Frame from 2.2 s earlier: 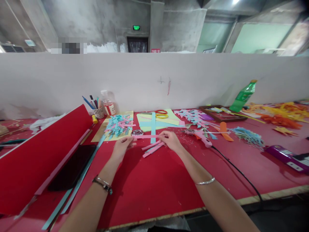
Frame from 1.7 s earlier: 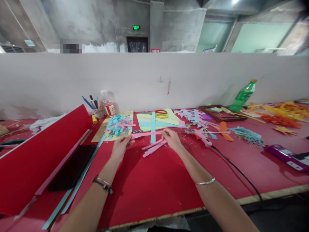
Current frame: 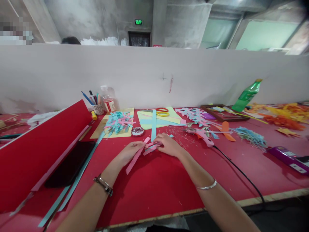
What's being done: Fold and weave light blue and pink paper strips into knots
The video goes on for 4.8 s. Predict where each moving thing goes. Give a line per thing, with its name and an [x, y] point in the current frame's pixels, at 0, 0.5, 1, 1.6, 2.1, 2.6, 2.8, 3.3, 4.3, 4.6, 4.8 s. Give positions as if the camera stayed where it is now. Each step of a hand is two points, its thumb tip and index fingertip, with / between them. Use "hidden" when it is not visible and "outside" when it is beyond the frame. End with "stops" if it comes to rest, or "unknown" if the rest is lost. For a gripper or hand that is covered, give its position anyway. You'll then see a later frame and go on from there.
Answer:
pink paper strip: [137, 156] [139, 156] [136, 155] [140, 163] stops
pink paper strip: [152, 149] [150, 149] [150, 139] [149, 141] [158, 131] [168, 129] [169, 129] [158, 151] [158, 134] stops
light blue paper strip: hidden hidden hidden hidden [146, 141] [147, 127] [133, 137] [139, 142] [162, 158] [156, 156] [144, 140]
left hand: [145, 143]/[147, 148] [146, 143]/[148, 144] [140, 138]/[144, 142] [144, 142]/[145, 143] [139, 136]/[137, 141] [121, 129]/[121, 132] [115, 127]/[116, 131] [126, 134]/[126, 137] [145, 143]/[148, 140] [143, 140]/[145, 140] [136, 135]/[138, 134]
right hand: [158, 147]/[153, 145] [156, 147]/[154, 147] [155, 140]/[154, 143] [152, 142]/[150, 141] [159, 133]/[159, 136] [170, 126]/[171, 129] [169, 127]/[171, 122] [153, 141]/[148, 132] [147, 144]/[149, 150] [147, 145]/[147, 148] [149, 143]/[148, 146]

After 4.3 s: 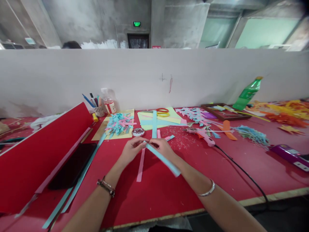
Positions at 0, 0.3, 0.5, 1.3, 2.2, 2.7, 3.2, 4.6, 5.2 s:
pink paper strip: [159, 135] [159, 135] [159, 135] [159, 135] [158, 139] [163, 132] [168, 134] [161, 136] [160, 141]
light blue paper strip: [163, 159] [157, 157] [145, 141] [152, 143] [144, 139] [145, 143] [144, 142] [139, 135] [142, 136]
left hand: [146, 143]/[149, 141] [144, 141]/[146, 141] [137, 136]/[139, 135] [149, 149]/[152, 148] [144, 141]/[144, 141] [147, 144]/[144, 146] [144, 140]/[144, 143] [141, 137]/[142, 136] [144, 140]/[142, 133]
right hand: [148, 145]/[150, 151] [148, 145]/[148, 149] [150, 143]/[149, 147] [157, 139]/[151, 138] [157, 137]/[158, 138] [162, 133]/[160, 134] [162, 131]/[158, 134] [157, 136]/[155, 136] [151, 142]/[150, 139]

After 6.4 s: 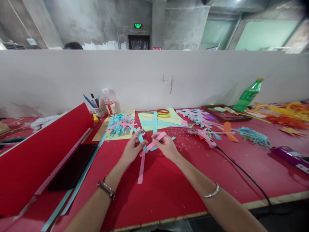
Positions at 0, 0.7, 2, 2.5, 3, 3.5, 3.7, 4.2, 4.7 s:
pink paper strip: [154, 143] [154, 137] [149, 144] [149, 145] [148, 145] [144, 146] [144, 146] [146, 147] [148, 150]
light blue paper strip: [141, 138] [137, 135] [138, 134] [137, 133] [136, 133] [136, 133] [136, 134] [135, 135] [138, 136]
left hand: [146, 143]/[143, 130] [145, 140]/[144, 133] [144, 140]/[145, 136] [143, 140]/[145, 136] [142, 140]/[144, 135] [141, 139]/[142, 134] [141, 138]/[141, 134] [140, 137]/[140, 133] [137, 136]/[137, 133]
right hand: [154, 140]/[153, 138] [154, 139]/[154, 138] [155, 138]/[155, 142] [156, 137]/[152, 136] [156, 138]/[150, 132] [153, 142]/[147, 136] [153, 142]/[151, 131] [150, 143]/[151, 147] [150, 145]/[151, 148]

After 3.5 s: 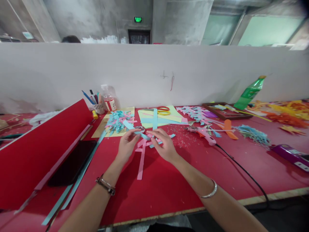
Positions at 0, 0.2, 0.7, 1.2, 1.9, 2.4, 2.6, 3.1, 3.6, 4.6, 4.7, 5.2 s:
pink paper strip: [144, 143] [144, 143] [146, 143] [148, 147] [151, 151] [151, 145] [151, 144] [161, 152] [157, 141] [150, 145] [152, 143] [157, 154]
light blue paper strip: [135, 130] [135, 130] [134, 132] [138, 133] [150, 138] [147, 136] [147, 134] [141, 134] [148, 133] stops
left hand: [140, 135]/[141, 131] [140, 135]/[141, 131] [139, 134]/[139, 130] [136, 133]/[137, 130] [143, 137]/[145, 136] [141, 136]/[142, 133] [141, 136]/[142, 132] [152, 145]/[149, 127] [152, 145]/[148, 132] [148, 142]/[150, 148] [147, 141]/[150, 146] [145, 138]/[147, 140]
right hand: [153, 139]/[146, 133] [152, 139]/[151, 127] [150, 140]/[150, 143] [150, 142]/[151, 145] [150, 142]/[148, 137] [150, 141]/[147, 134] [152, 137]/[149, 139] [160, 130]/[159, 134] [164, 129]/[163, 132] [149, 145]/[148, 143] [149, 145]/[148, 141] [149, 140]/[149, 140]

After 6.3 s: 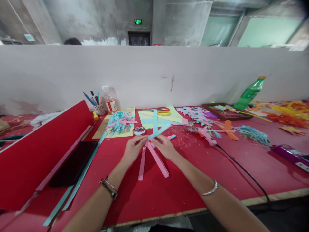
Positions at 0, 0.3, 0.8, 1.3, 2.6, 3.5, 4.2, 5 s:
pink paper strip: [158, 160] [157, 161] [152, 162] [156, 165] [143, 170] [139, 173] stops
light blue paper strip: [160, 131] [167, 132] [166, 132] [172, 140] [163, 143] [158, 145] [157, 145] [153, 149]
pink paper strip: hidden hidden hidden hidden [160, 140] [162, 129] [163, 134] [158, 140]
left hand: [147, 139]/[149, 137] [149, 141]/[150, 136] [149, 141]/[149, 144] [150, 142]/[150, 147] [145, 145]/[143, 154] stops
right hand: [151, 140]/[150, 142] [154, 136]/[154, 141] [154, 136]/[153, 140] [152, 140]/[153, 143] [163, 143]/[160, 140] [168, 134]/[167, 138] [170, 133]/[167, 131] [161, 145]/[157, 147]

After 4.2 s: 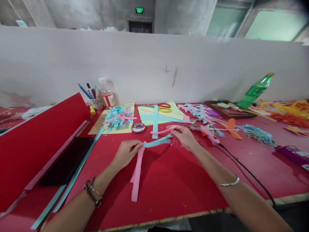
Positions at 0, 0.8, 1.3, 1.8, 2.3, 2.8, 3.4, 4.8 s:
pink paper strip: [138, 173] [137, 174] [137, 175] [137, 175] [136, 177] [134, 184] [139, 175] [138, 174]
light blue paper strip: [157, 143] [152, 147] [157, 145] [158, 146] [158, 147] [165, 161] [164, 149] [161, 148]
pink paper strip: [163, 131] [158, 137] [171, 129] [175, 130] [182, 137] [178, 139] [159, 134] [166, 133]
left hand: [142, 144]/[141, 151] [144, 145]/[141, 152] [144, 146]/[140, 153] [144, 147]/[142, 153] [145, 148]/[142, 154] [150, 156]/[149, 162] [146, 146]/[147, 150] [146, 148]/[148, 149]
right hand: [171, 131]/[167, 128] [161, 143]/[157, 144] [171, 129]/[171, 128] [181, 122]/[178, 123] [183, 120]/[180, 125] [174, 128]/[168, 134] [168, 129]/[161, 130] [163, 135]/[164, 144]

